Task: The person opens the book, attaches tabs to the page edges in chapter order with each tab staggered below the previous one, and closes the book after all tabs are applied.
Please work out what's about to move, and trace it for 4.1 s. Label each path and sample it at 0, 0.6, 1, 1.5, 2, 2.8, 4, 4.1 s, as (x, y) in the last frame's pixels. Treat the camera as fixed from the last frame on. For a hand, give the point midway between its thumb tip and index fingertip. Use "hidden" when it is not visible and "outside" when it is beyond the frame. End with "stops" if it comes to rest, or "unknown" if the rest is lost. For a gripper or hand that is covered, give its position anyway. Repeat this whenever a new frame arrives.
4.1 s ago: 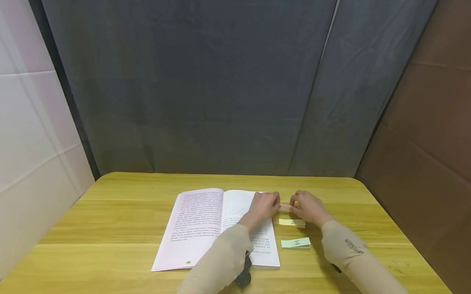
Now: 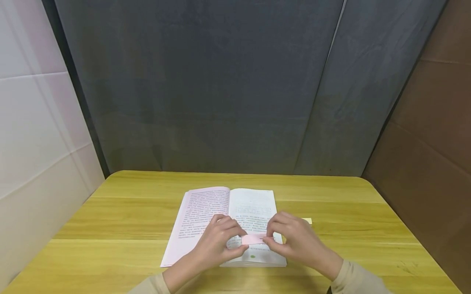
pink sticky tab pad: (254, 239) (253, 241) (253, 242) (252, 243) (247, 256) (235, 289) (232, 291) (232, 291)
single pink sticky tab: (255, 238) (254, 240) (253, 242) (254, 241) (263, 229) (270, 215) (275, 201) (276, 200)
left hand: (236, 240) (235, 242) (236, 242) (234, 243) (227, 255) (218, 289) (230, 248) (234, 239)
right hand: (257, 239) (252, 245) (251, 247) (253, 244) (265, 229) (271, 215) (274, 200) (274, 198)

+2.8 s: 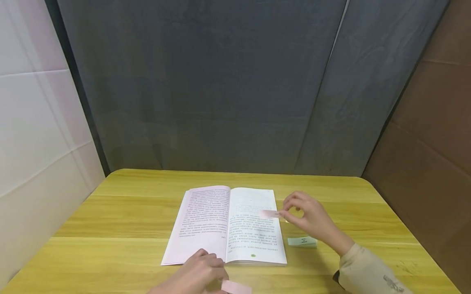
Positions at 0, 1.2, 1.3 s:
single pink sticky tab: (271, 214) (276, 200) (277, 199)
left hand: (219, 287) (231, 247) (235, 238)
right hand: (272, 214) (275, 199) (275, 197)

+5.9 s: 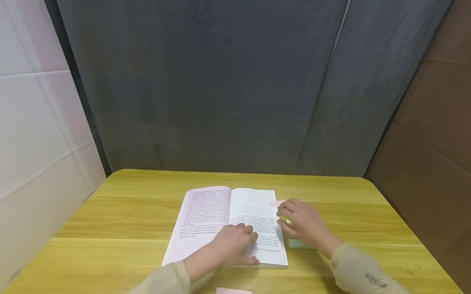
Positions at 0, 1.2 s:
left hand: (244, 252) (237, 242)
right hand: (268, 218) (265, 255)

